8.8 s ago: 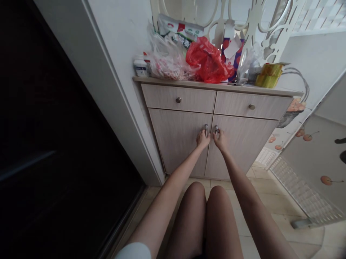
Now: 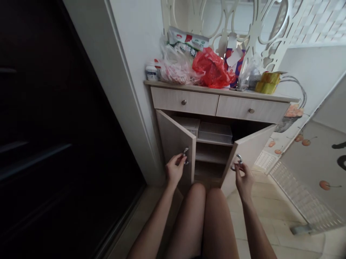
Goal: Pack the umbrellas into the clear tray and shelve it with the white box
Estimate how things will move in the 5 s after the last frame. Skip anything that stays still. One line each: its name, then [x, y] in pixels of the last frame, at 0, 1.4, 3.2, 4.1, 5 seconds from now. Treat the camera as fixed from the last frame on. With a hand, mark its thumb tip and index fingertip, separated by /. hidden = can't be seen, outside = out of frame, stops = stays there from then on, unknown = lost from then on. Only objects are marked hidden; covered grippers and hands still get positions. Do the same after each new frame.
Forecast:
left cabinet door: [177, 150] [183, 141] [183, 144] [175, 149] [137, 162]
right cabinet door: [247, 157] [239, 150] [239, 150] [250, 160] [273, 170]
left hand: [184, 157]/[183, 155] [209, 134]/[208, 134] [210, 128]/[209, 133] [184, 156]/[184, 155] [107, 165]/[108, 167]
right hand: [236, 165]/[236, 164] [214, 135]/[213, 137] [220, 129]/[216, 133] [248, 170]/[245, 170] unknown

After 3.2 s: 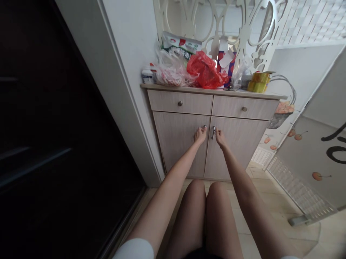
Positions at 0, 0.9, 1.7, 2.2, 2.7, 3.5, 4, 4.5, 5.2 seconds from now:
left cabinet door: [181, 144] [173, 149] [136, 163] [131, 157] stops
right cabinet door: [235, 147] [245, 155] [266, 164] [282, 170] stops
clear plastic tray: [212, 131] [212, 131] [212, 131] [212, 131] [214, 131] [207, 180] stops
black patterned folded umbrella: [231, 132] [231, 132] [231, 132] [231, 132] [231, 132] [231, 132] [229, 130] [222, 140] [204, 170]
left hand: [206, 128]/[205, 132] [182, 154]/[182, 154] [108, 166]/[109, 168] [198, 133]/[198, 131] [203, 133]/[204, 136] [189, 195]/[194, 194] [190, 187]/[192, 188] [185, 185]/[186, 178] [185, 187]/[187, 179]
right hand: [215, 128]/[213, 132] [242, 164]/[240, 165] unknown

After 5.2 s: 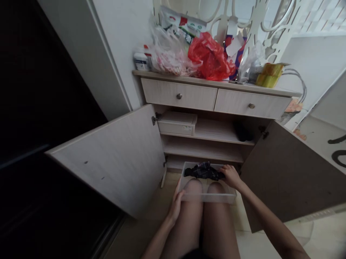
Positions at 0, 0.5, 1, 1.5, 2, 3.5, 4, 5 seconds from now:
navy blue folded umbrella: [240, 131] [240, 129] [238, 134] [225, 157] [207, 178] stops
dark plaid folded umbrella: [248, 133] [248, 133] [248, 133] [248, 133] [248, 133] [238, 137] [208, 189] [207, 192]
left hand: [183, 189]/[184, 180] [182, 189]/[186, 190] [182, 189]/[187, 188] [184, 188]/[185, 179] [183, 189]/[184, 179] [184, 187]/[186, 179] [182, 188]/[184, 178] [186, 127]/[189, 123]
right hand: [222, 178]/[218, 173] [237, 136]/[242, 134] [240, 138]/[243, 136] [241, 166]/[239, 160] [225, 183]/[219, 179] [245, 146]/[246, 144] [226, 191]/[220, 185] [231, 179]/[223, 176]

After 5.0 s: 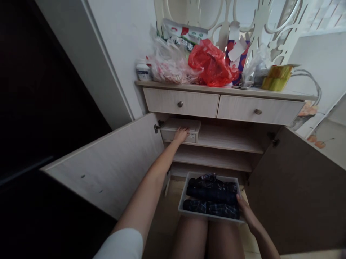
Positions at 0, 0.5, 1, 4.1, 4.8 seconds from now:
white box: [180, 131] [199, 134] [201, 134] [214, 139] [213, 130]
left hand: [189, 134]/[192, 130] [208, 136]/[207, 131] [185, 130]/[185, 134] [197, 142]/[191, 137] [199, 135]/[199, 135]
right hand: [238, 194]/[229, 189] [238, 193]/[229, 188] [240, 193]/[229, 189] [242, 137]/[237, 136] [229, 136]/[229, 138]

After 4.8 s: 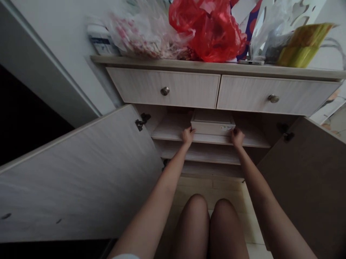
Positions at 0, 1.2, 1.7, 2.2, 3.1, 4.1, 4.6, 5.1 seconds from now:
left cabinet door: [86, 183] [86, 183] [86, 183] [120, 183] [174, 152] [175, 147] [175, 147] [174, 151]
right cabinet door: [308, 191] [308, 191] [308, 191] [292, 188] [252, 157] [252, 151] [252, 152] [255, 157]
left hand: [195, 130]/[195, 129] [174, 141]/[176, 141] [4, 212]/[28, 203] [68, 226]/[80, 215] [205, 149]/[205, 149] [208, 137]/[209, 138] [208, 136]/[208, 137] [206, 137]/[205, 133]
right hand: [231, 130]/[231, 131] [245, 149]/[247, 144] unknown

